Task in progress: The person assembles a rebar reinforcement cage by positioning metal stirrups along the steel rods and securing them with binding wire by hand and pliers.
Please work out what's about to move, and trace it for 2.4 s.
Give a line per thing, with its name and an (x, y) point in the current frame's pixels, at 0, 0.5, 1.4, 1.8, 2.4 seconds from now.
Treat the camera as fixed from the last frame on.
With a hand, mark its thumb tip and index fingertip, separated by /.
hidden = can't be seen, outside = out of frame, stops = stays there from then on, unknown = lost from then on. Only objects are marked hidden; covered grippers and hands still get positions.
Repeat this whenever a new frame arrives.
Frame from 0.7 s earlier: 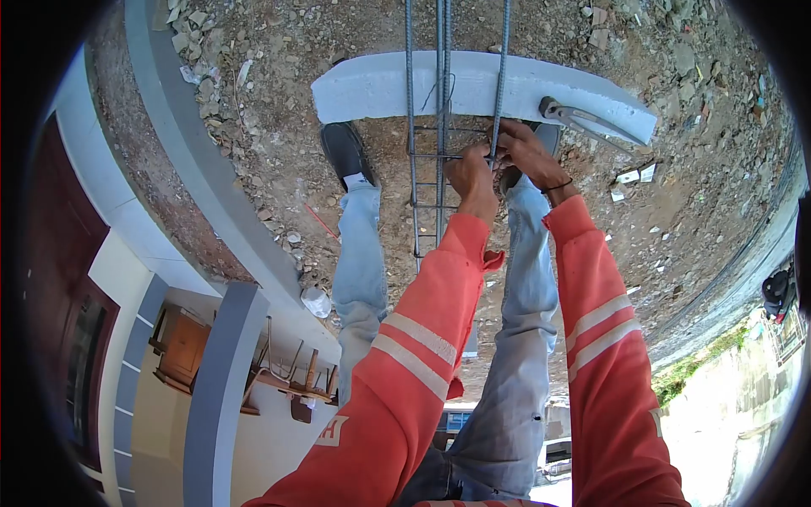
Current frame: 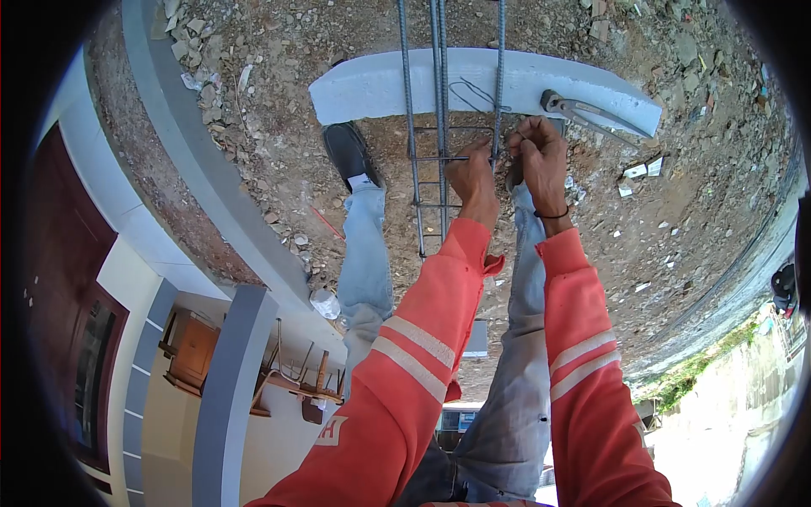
thin binding wire: (482, 99) (498, 150) (508, 203) (483, 190) (494, 172)
left hand: (486, 146)/(489, 137) (484, 145)/(488, 141) (484, 162)/(483, 165) (481, 167)/(483, 180) (485, 163)/(488, 168)
right hand: (521, 130)/(525, 123) (512, 133)/(512, 133) (532, 215)/(524, 238) (461, 215)/(457, 221) (499, 181)/(502, 174)

